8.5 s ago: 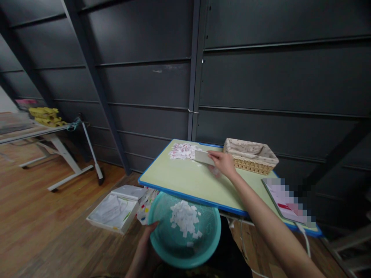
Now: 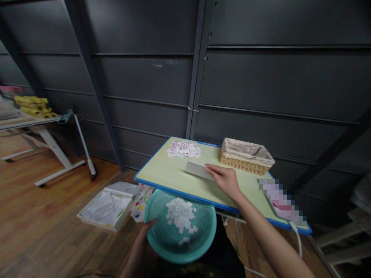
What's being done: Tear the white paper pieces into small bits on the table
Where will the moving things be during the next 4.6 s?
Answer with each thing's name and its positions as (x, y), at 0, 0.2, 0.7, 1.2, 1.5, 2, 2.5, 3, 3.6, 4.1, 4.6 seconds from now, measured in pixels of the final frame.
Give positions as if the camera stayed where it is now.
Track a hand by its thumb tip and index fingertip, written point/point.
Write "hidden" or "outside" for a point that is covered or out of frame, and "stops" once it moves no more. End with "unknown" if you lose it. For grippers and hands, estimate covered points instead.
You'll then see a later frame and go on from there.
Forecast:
white plastic scraper card: (199, 171) (201, 162) (202, 163) (204, 166) (204, 190) (195, 182) (198, 161) (201, 149) (195, 153) (200, 154) (201, 153)
teal plastic basin: (180, 225) (181, 225) (180, 226) (180, 226) (180, 225) (179, 224) (179, 225) (183, 231) stops
small white paper scrap: hidden hidden (190, 165) (192, 168) (189, 188) hidden hidden hidden hidden hidden hidden
left hand: (158, 220)/(162, 213) (158, 219)/(160, 212) (160, 221)/(161, 213) (159, 222)/(164, 212) (161, 224)/(163, 208) (161, 223)/(159, 210) (161, 224)/(156, 211) (162, 232)/(160, 218) (161, 238)/(159, 222) (159, 235)/(156, 219) (157, 234)/(156, 218)
right hand: (208, 171)/(204, 168) (208, 160)/(204, 158) (208, 160)/(204, 158) (211, 165)/(206, 163) (216, 191)/(209, 187) (204, 191)/(198, 184) (205, 171)/(202, 166) (209, 145)/(208, 144) (200, 153)/(197, 151) (207, 151)/(205, 149) (206, 150)/(204, 149)

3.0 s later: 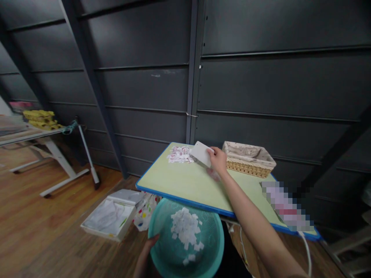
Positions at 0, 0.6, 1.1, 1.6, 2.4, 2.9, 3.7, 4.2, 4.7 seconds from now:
white plastic scraper card: (201, 154) (195, 158) (200, 158) (201, 157) (199, 160) (202, 160) (202, 160) (202, 159) (200, 163)
left hand: (165, 240)/(163, 225) (163, 247)/(161, 230) (161, 243)/(158, 227) (159, 243)/(158, 226) (164, 244)/(161, 227) (158, 236)/(164, 233) (162, 242)/(160, 229) (162, 239)/(154, 230) unknown
right hand: (209, 149)/(207, 148) (200, 157)/(197, 155) (207, 155)/(205, 153) (206, 155)/(204, 153) (206, 155)/(203, 153) (208, 154)/(206, 153) (207, 155)/(205, 154) (209, 154)/(207, 153) (205, 156)/(203, 155)

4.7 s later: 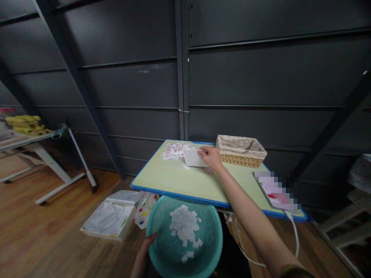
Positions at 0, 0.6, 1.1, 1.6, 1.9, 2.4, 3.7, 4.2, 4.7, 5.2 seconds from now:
white plastic scraper card: (195, 158) (195, 159) (192, 161) (193, 161) (194, 161) (195, 161) (199, 160) (202, 163) (193, 166) (196, 169)
small white paper scrap: (186, 167) (184, 168) (181, 171) (180, 171) (180, 171) (182, 172) (182, 176) (182, 176) (182, 180) (182, 182)
right hand: (200, 151)/(197, 151) (199, 151)/(196, 151) (197, 153)/(195, 153) (197, 154)/(195, 154) (198, 153)/(196, 153) (199, 152)/(197, 153) (204, 151)/(202, 152) (205, 154)/(203, 155) (196, 157)/(195, 157) (196, 159)/(196, 160)

